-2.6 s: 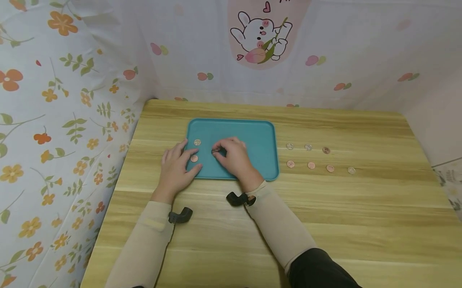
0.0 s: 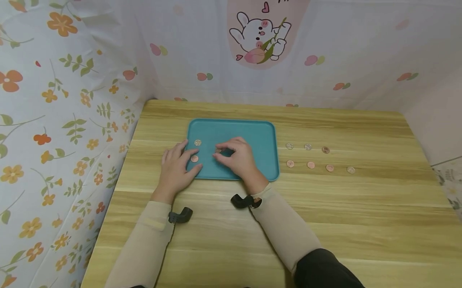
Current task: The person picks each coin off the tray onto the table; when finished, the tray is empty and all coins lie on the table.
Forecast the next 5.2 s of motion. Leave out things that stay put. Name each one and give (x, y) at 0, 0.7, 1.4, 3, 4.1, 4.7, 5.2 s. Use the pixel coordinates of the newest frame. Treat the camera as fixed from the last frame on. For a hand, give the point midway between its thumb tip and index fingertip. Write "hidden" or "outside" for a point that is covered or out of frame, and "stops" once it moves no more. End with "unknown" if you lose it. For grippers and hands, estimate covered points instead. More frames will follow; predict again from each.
silver coin: (218, 150) (259, 146) (322, 147) (353, 151) stops
right hand: (218, 150) (262, 145) (327, 146) (358, 147) (355, 147) (282, 156) (249, 160)

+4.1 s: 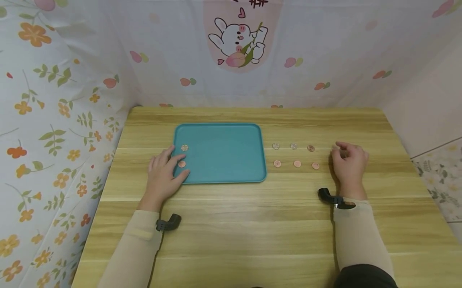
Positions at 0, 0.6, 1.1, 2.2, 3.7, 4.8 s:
copper coin: (182, 164) (182, 164) (182, 164) (182, 164) (189, 173) hidden
left hand: (188, 163) (187, 163) (187, 161) (181, 154) stops
right hand: (339, 144) (268, 157) (236, 163) (199, 171) (189, 173) (187, 173)

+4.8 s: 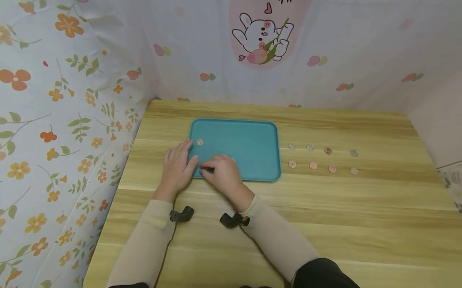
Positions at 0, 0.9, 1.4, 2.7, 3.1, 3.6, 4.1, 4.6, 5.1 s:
copper coin: hidden (219, 160) (247, 153) (351, 162) (372, 169) (378, 173) (376, 173) hidden hidden
right hand: (202, 168) (218, 159) (246, 153) (352, 160) (373, 168) (381, 170) stops

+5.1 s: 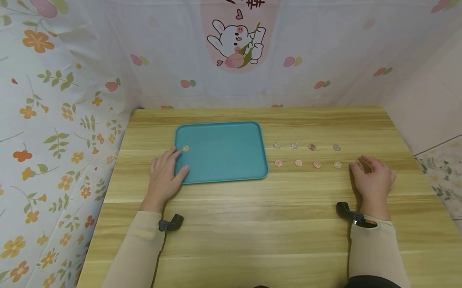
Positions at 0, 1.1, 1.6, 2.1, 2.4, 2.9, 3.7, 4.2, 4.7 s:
right hand: (363, 159) (278, 148) (237, 153) (209, 160) (208, 159) (199, 152) (185, 148) (182, 153) (185, 155)

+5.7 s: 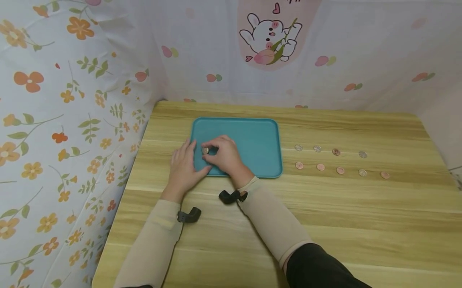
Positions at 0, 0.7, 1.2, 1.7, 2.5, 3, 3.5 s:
pale gold coin: (205, 150) (232, 142) (274, 137) (316, 139) (378, 151) (383, 155) (383, 154)
right hand: (204, 150) (231, 141) (273, 136) (315, 139) (379, 147) (385, 152) (385, 150)

